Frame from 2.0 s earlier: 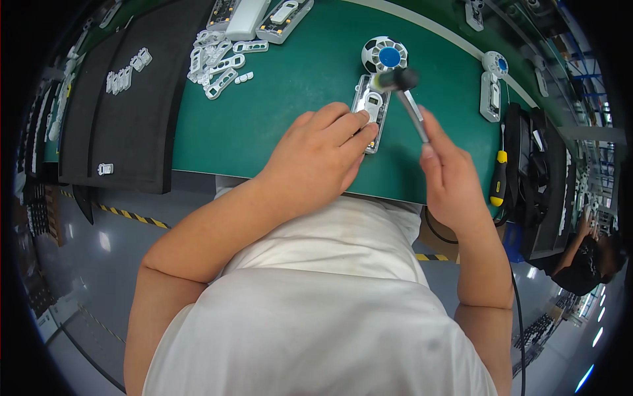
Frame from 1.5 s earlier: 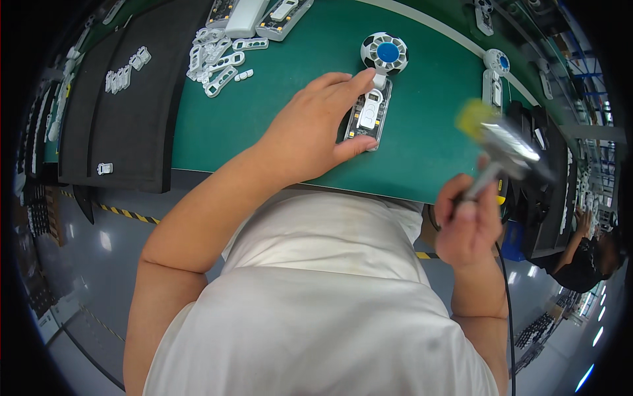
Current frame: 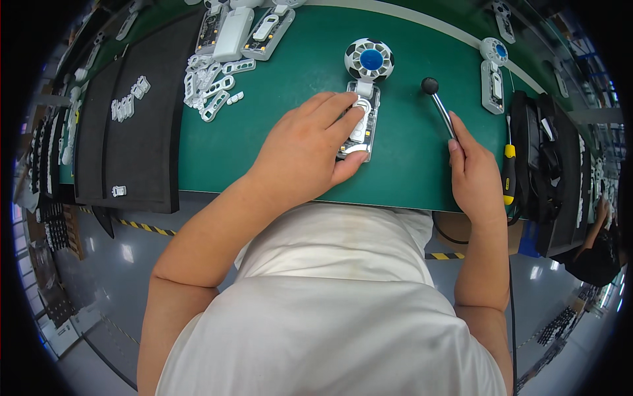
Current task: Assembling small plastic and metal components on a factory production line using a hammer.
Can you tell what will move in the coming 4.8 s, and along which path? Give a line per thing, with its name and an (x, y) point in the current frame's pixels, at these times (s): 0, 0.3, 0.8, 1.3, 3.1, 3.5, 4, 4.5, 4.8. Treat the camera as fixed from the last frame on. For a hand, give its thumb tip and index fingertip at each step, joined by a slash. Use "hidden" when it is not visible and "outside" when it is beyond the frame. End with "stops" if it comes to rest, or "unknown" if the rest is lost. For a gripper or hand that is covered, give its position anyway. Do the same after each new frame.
soccer-ball pattern handheld fan: (364, 100) (360, 99) (365, 98) (360, 91) outside stops
white handheld fan with blue center: hidden hidden hidden hidden (300, 106) (298, 100) (287, 102) stops
white plastic button cover: (142, 85) (142, 85) (142, 85) (142, 85) (142, 85) (142, 85) (142, 85) (141, 77) (268, 122)
left hand: (358, 154)/(359, 113) (353, 154)/(354, 113) (352, 161)/(355, 126) (352, 160)/(359, 124) (314, 154)/(307, 108) (312, 134)/(305, 102) (291, 136)/(287, 96) (146, 80)/(140, 87) (266, 129)/(275, 145)
right hand: (454, 142)/(451, 117) (457, 143)/(455, 114) (459, 148)/(458, 124) (390, 154)/(395, 112) (320, 163)/(323, 112) (308, 161)/(316, 111) (311, 161)/(317, 109) (342, 144)/(347, 107) (294, 149)/(288, 112)

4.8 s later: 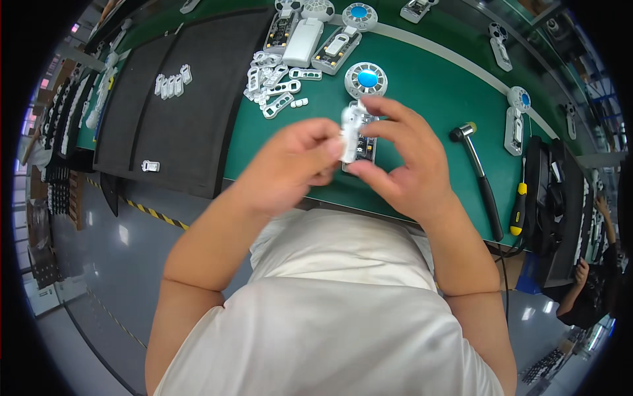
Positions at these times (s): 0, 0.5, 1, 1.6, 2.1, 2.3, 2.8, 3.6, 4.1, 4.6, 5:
white plastic button cover: (351, 132) (361, 130) (363, 128) (359, 138) (361, 134) (362, 132) (362, 134) (380, 136) (379, 139) (392, 143) (447, 155)
left hand: (342, 137)/(342, 153) (362, 171)/(353, 102) (360, 179)/(365, 134) (367, 161)/(359, 120) (370, 161)/(360, 114) (369, 154)/(362, 113) (364, 140)/(354, 108) (375, 147)/(385, 130) (374, 144)/(376, 138) (382, 144)/(399, 142) (362, 145)/(340, 108)
right hand: (355, 161)/(361, 127) (377, 154)/(371, 127) (382, 155)/(373, 128) (468, 171)/(483, 149) (374, 174)/(380, 146) (378, 164)/(383, 137) (359, 123)/(362, 114) (388, 115)/(386, 110) (390, 120)/(389, 118) (369, 172)/(395, 113) (407, 180)/(458, 140)

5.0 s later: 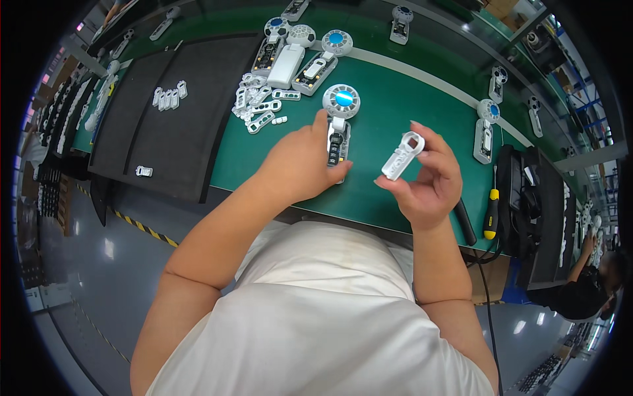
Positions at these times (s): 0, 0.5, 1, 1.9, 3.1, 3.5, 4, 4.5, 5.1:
soft-faced hammer with black grip: (461, 205) (461, 205) (461, 205) (461, 205) (419, 200) (426, 205) (442, 191) (408, 185) (400, 169)
white handheld fan with blue center: (338, 134) (352, 125) (388, 109) (383, 111) (355, 119) (350, 111) (371, 145) (365, 141) (366, 138)
white plastic button cover: (403, 155) (414, 155) (374, 153) (373, 147) (352, 135) (349, 128) (361, 163) (353, 147) (357, 146)
left hand: (336, 158)/(318, 126) (330, 160)/(327, 142) (376, 149)/(369, 95) (375, 170)/(371, 110) (350, 148)/(362, 129) (326, 111)/(359, 123) (366, 153)/(365, 153) (337, 177)/(348, 154) (338, 180)/(356, 154)
right hand: (373, 185)/(416, 144) (381, 182)/(426, 153) (356, 183)/(383, 150) (361, 179)/(377, 146) (416, 208)/(416, 166) (419, 215)/(419, 177) (440, 196)/(443, 157) (411, 195)/(403, 155) (405, 185)/(392, 143)

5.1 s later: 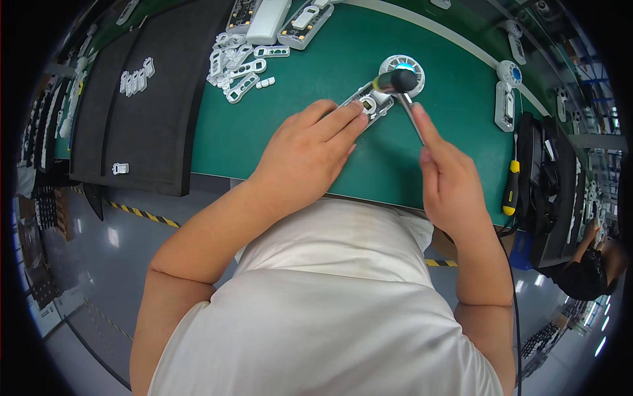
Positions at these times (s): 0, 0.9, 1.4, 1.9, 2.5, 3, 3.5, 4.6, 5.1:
soft-faced hammer with black grip: (422, 141) (461, 140) (466, 148) stops
white handheld fan with blue center: (376, 100) (373, 106) (368, 105) outside outside outside outside hidden hidden
white plastic button cover: (364, 109) (366, 124) (362, 124) outside hidden hidden hidden hidden hidden
soccer-ball pattern handheld fan: hidden (471, 9) (471, 9) (471, 9) (418, 68) (383, 109) stops
white plastic button cover: hidden hidden hidden hidden hidden (189, 67) (404, 150) (401, 152) (378, 130)
left hand: (343, 150)/(364, 119) (361, 170)/(364, 129) (332, 159)/(337, 127) (295, 166)/(299, 152) (154, 88)/(153, 89) (162, 75)/(165, 85) (364, 150)/(371, 108) (376, 167)/(383, 115) (379, 166)/(382, 92)
right hand: (424, 156)/(410, 107) (465, 159)/(460, 127) (358, 152)/(357, 111) outside (443, 111)/(432, 73) (365, 161)/(386, 111) (412, 174)/(426, 148) (408, 169)/(415, 144) (383, 151)/(387, 119)

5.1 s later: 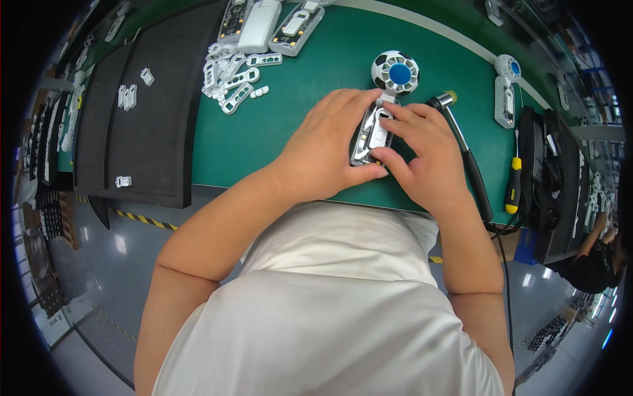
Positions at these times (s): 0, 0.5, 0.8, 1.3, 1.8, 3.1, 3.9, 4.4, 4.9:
soft-faced hammer with black grip: (465, 151) (465, 151) (465, 151) (428, 177) (445, 171) (466, 177) stops
soccer-ball pattern handheld fan: (383, 109) (383, 108) (379, 106) (386, 107) (389, 108) (379, 109) outside stops
white plastic button cover: (379, 130) (379, 127) (373, 119) (382, 120) (385, 121) (373, 126) outside stops
white handheld fan with blue center: hidden hidden hidden hidden hidden hidden (468, 2) (421, 66) (371, 112)
left hand: (377, 169)/(377, 94) (375, 168)/(378, 98) (360, 186)/(378, 147) (358, 179)/(380, 150) (356, 176)/(380, 149) (367, 166)/(375, 132) (303, 178)/(303, 156) (160, 98)/(157, 95) (184, 56)/(190, 67)
right hand: (381, 154)/(383, 122) (378, 152)/(385, 123) (394, 143)/(394, 110) (431, 180)/(426, 151) (440, 178)/(435, 133) (409, 175)/(419, 137) (454, 10)/(464, 3) (452, 117)/(444, 71) (366, 173)/(382, 126)

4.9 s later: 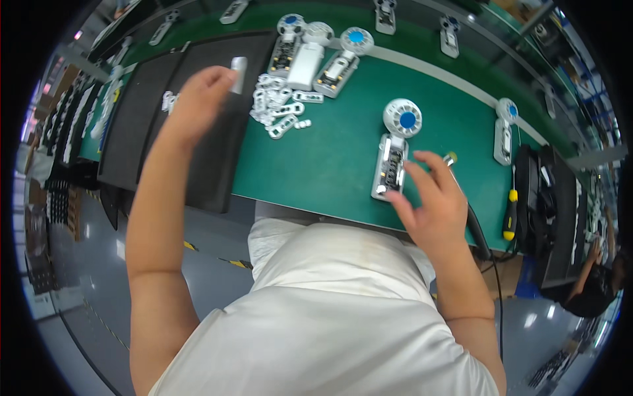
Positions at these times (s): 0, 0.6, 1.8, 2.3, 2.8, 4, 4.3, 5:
soft-faced hammer with black grip: (468, 206) (468, 206) (468, 206) (468, 206) (431, 200) (437, 178) (445, 179) (443, 186)
white plastic button cover: (237, 75) (416, 197) (392, 166) stops
left hand: (241, 78)/(242, 89) (393, 195)/(393, 156) (396, 200)/(392, 142) (383, 212)/(396, 185) (381, 205)/(398, 183) (389, 202)/(394, 177) (388, 203)/(394, 178) (386, 204)/(394, 171)
right hand: (387, 201)/(402, 163) (425, 210)/(430, 190) (397, 186)/(398, 162) (428, 184)/(435, 157) (432, 203)/(428, 177) (439, 182)/(435, 150) (442, 183)/(437, 151) (441, 190)/(437, 160)

